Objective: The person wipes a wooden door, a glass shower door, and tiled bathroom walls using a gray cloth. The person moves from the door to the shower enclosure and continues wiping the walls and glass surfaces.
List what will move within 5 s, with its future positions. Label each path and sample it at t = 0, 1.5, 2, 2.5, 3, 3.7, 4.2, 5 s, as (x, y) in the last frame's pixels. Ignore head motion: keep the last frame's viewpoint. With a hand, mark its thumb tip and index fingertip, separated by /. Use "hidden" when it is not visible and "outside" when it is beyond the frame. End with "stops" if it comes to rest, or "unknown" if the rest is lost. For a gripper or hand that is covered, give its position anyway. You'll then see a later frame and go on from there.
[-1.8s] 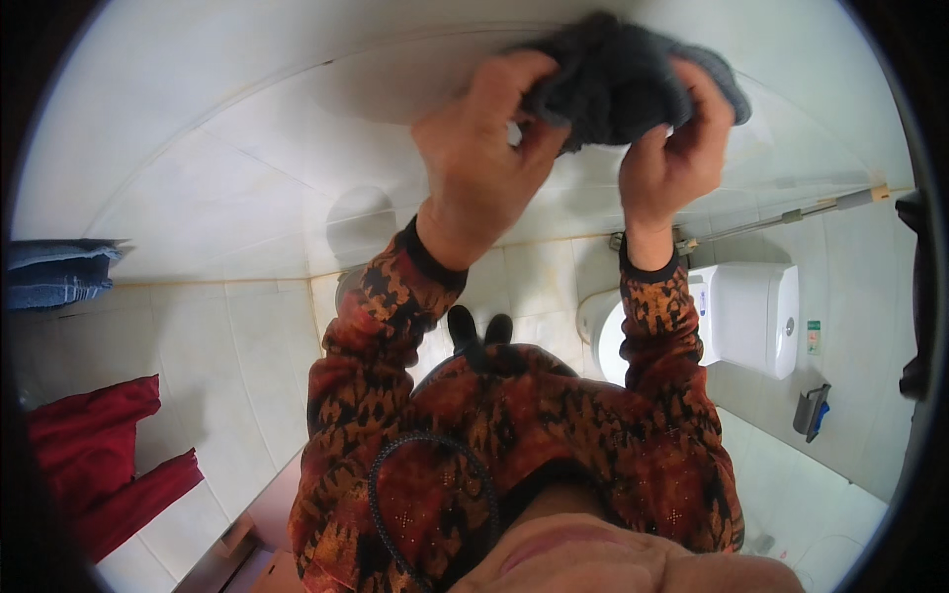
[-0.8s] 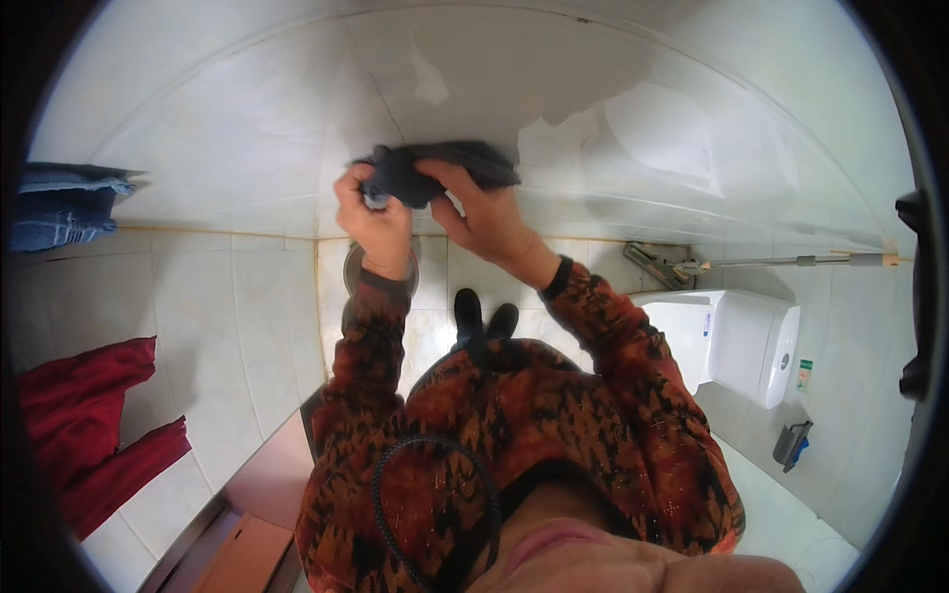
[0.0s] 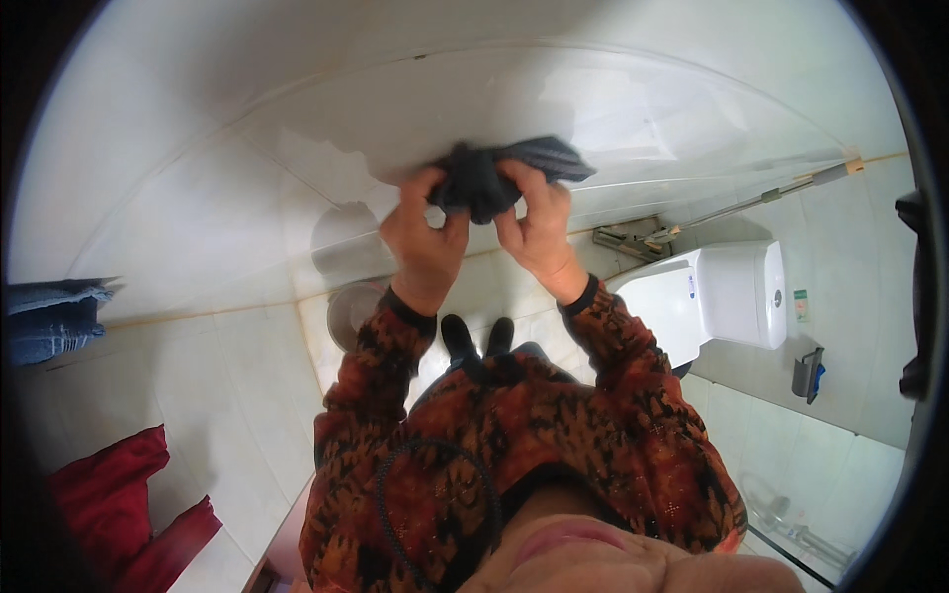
gray cloth: (489, 175) (726, 133) (742, 142) (699, 175) (736, 100) (492, 213) (402, 230) (554, 82)
left hand: (452, 196)/(436, 171) (688, 146)/(703, 123) (715, 147)/(731, 130) (677, 182)/(681, 174) (686, 55)/(698, 30) (442, 220)/(432, 215) (349, 242)/(337, 239) (537, 55)/(551, 30)
right hand: (499, 198)/(494, 166) (716, 148)/(735, 126) (740, 156)/(757, 139) (699, 179)/(706, 167) (757, 124)/(771, 95) (537, 219)/(522, 195) (453, 239)/(429, 218) (531, 173)/(528, 140)

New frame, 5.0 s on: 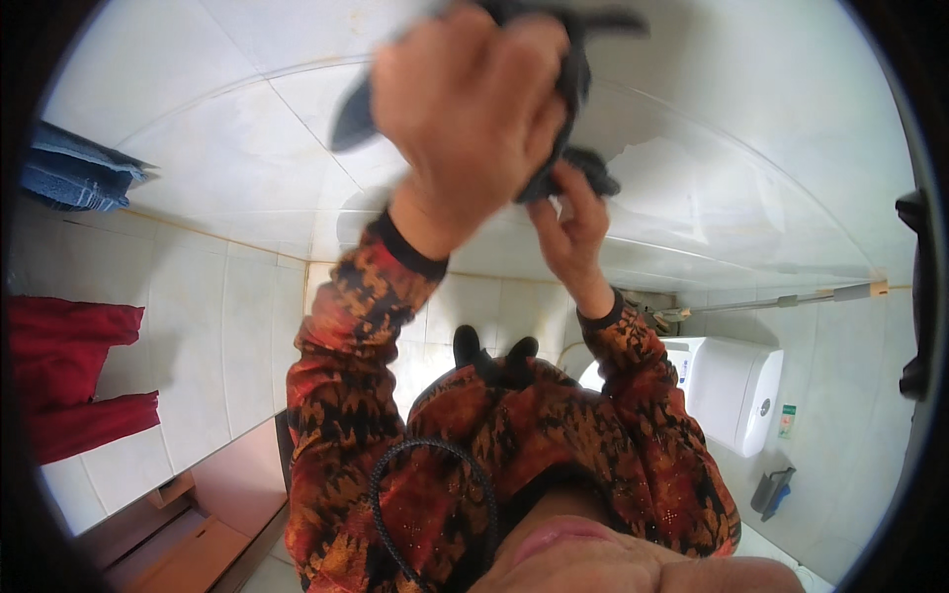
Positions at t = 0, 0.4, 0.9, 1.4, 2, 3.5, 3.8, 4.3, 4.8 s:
gray cloth: (560, 111) (582, 203) (639, 187) (730, 135) (669, 230) (729, 266) (777, 265) (746, 277) (773, 296)
left hand: (534, 79)/(543, 55) (559, 193)/(577, 179) (595, 187)/(608, 168) (669, 133)/(682, 105) (632, 229)/(642, 213) (719, 269)/(721, 255) (770, 259)/(765, 244) (735, 285)/(749, 273) (714, 288)/(737, 280)
right hand: (531, 197)/(534, 164) (586, 232)/(587, 208) (629, 212)/(651, 183) (762, 156)/(802, 145) (665, 233)/(686, 222) (728, 264)/(735, 260) (761, 254)/(784, 258) (738, 261)/(748, 266) (787, 273)/(809, 278)

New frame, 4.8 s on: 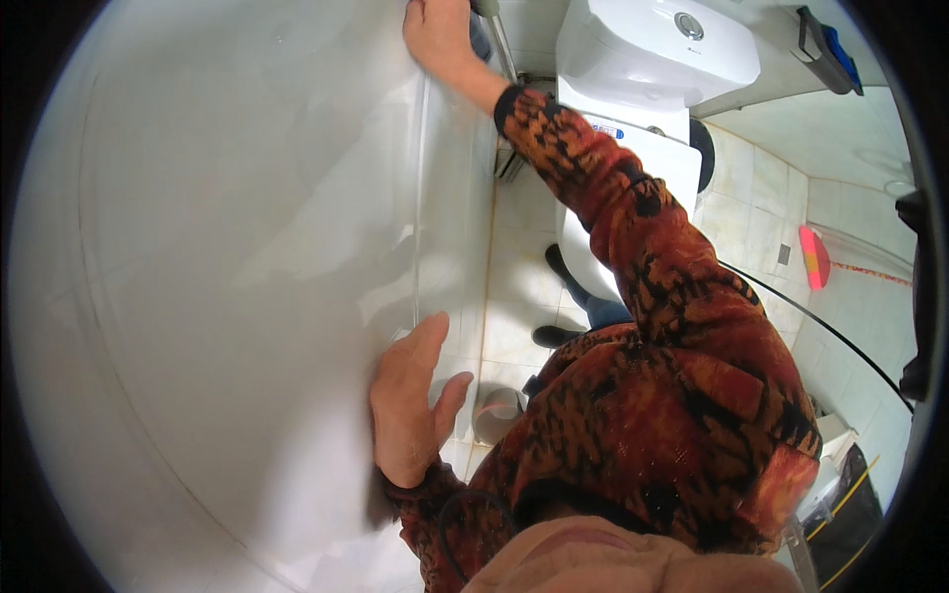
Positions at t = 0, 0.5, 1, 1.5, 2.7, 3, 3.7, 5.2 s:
gray cloth: (477, 36) (470, 53) (88, 191) (244, 336) hidden (200, 520) outside outside
left hand: (462, 374)/(443, 321) (464, 351)/(447, 305) (463, 326)/(447, 285) (411, 466)/(395, 457) (390, 524)/(387, 526) (394, 522)/(391, 526) (390, 527)/(387, 531) outside
right hand: (423, 4)/outside (429, 34)/(447, 6) unknown

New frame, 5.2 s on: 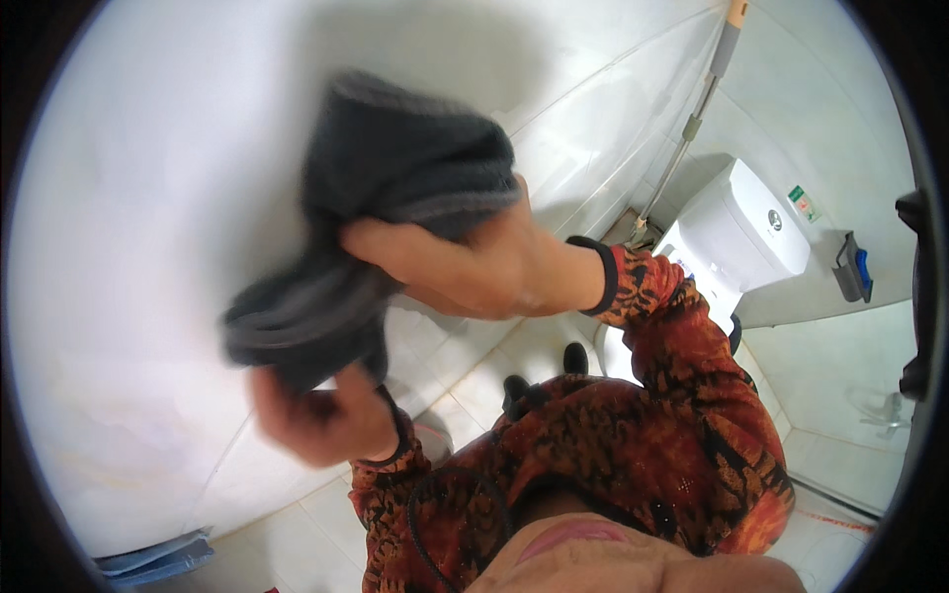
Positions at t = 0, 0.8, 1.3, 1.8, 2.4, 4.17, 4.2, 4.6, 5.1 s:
gray cloth: (371, 208) (231, 328) (391, 370) (238, 461) (264, 463) (404, 291) (403, 297) (418, 275) (594, 177)
left hand: (311, 350)/(266, 355) (198, 410)/(152, 437) (379, 407)/(362, 397) (223, 495)/(193, 512) (241, 496)/(224, 505) (365, 378)/(321, 342) (360, 375)/(321, 347) (327, 413)/(311, 395) (332, 391)/(311, 367)
right hand: (388, 264)/(360, 248) (363, 316)/(277, 247) (438, 376)/(406, 359) (322, 468)/(262, 447) (327, 471)/(280, 462) (396, 255)/(387, 205) (390, 259)/(378, 209) (395, 230)/(382, 184) (574, 186)/(588, 190)

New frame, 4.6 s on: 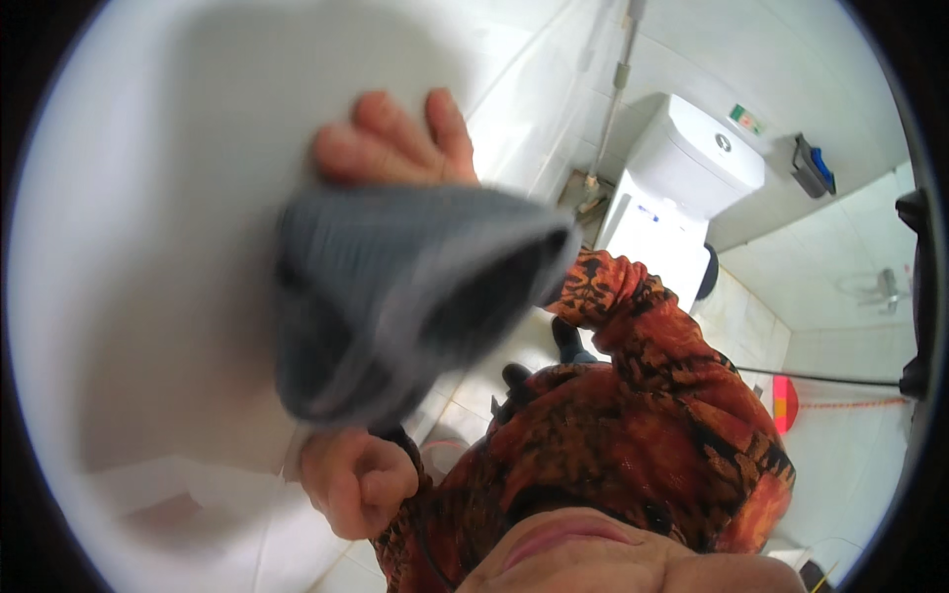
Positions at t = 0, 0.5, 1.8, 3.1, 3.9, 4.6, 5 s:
gray cloth: (408, 294) (547, 146) (581, 90) (566, 268) (645, 300) (822, 279) (813, 233)
left hand: (354, 480)/(329, 466) (350, 454)/(318, 434) (513, 194)/(506, 167) (516, 182)/(515, 178) (648, 288)/(653, 286) (826, 290)/(828, 278) (821, 250)/(815, 240)
right hand: (366, 250)/(340, 198) (530, 160)/(544, 161) (569, 98)/(579, 102) (560, 279)/(564, 277) (649, 317)/(654, 313) (833, 310)/(828, 294) (832, 302)/(826, 278)

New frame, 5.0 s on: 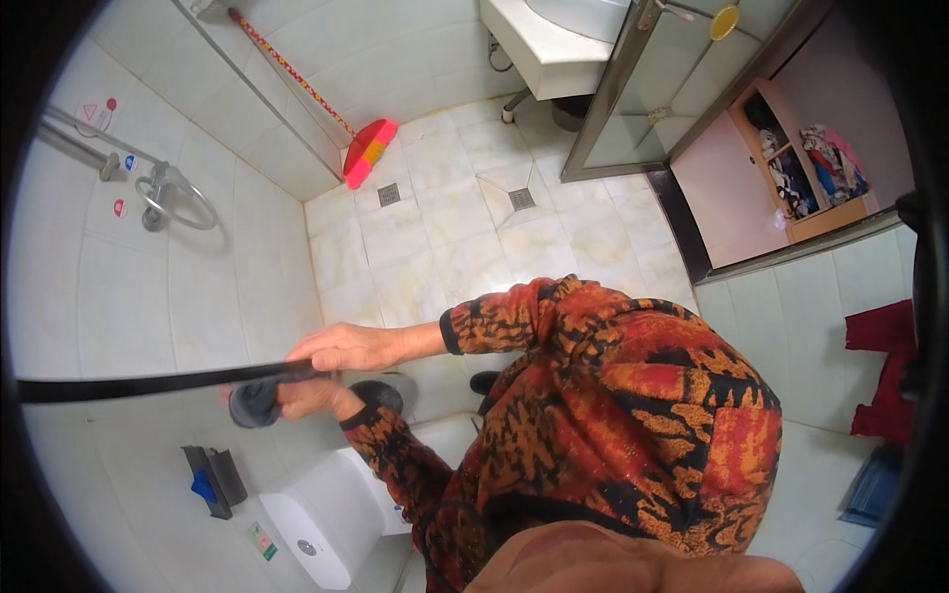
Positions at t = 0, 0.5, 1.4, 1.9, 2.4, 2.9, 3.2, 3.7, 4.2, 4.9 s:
gray cloth: (258, 402) (292, 451) (405, 403) (245, 475) (336, 422) (293, 378) (332, 355) (221, 376) (344, 339) (360, 357)
left hand: (262, 383)/(254, 377) (301, 430)/(307, 421) (350, 396)/(341, 390) (280, 441)/(270, 436) (355, 399)/(348, 389) (303, 352)/(299, 343) (335, 343)/(337, 331) (242, 353)/(220, 345) (354, 324)/(324, 327) (358, 349)/(371, 340)
right hand: (311, 360)/(287, 367) (310, 417)/(292, 424) (337, 405)/(324, 409) (261, 444)/(243, 449) (332, 390)/(312, 403) (300, 349)/(285, 362) (323, 339)/(302, 348) (246, 349)/(212, 361) (329, 325)/(310, 338) (377, 332)/(382, 339)

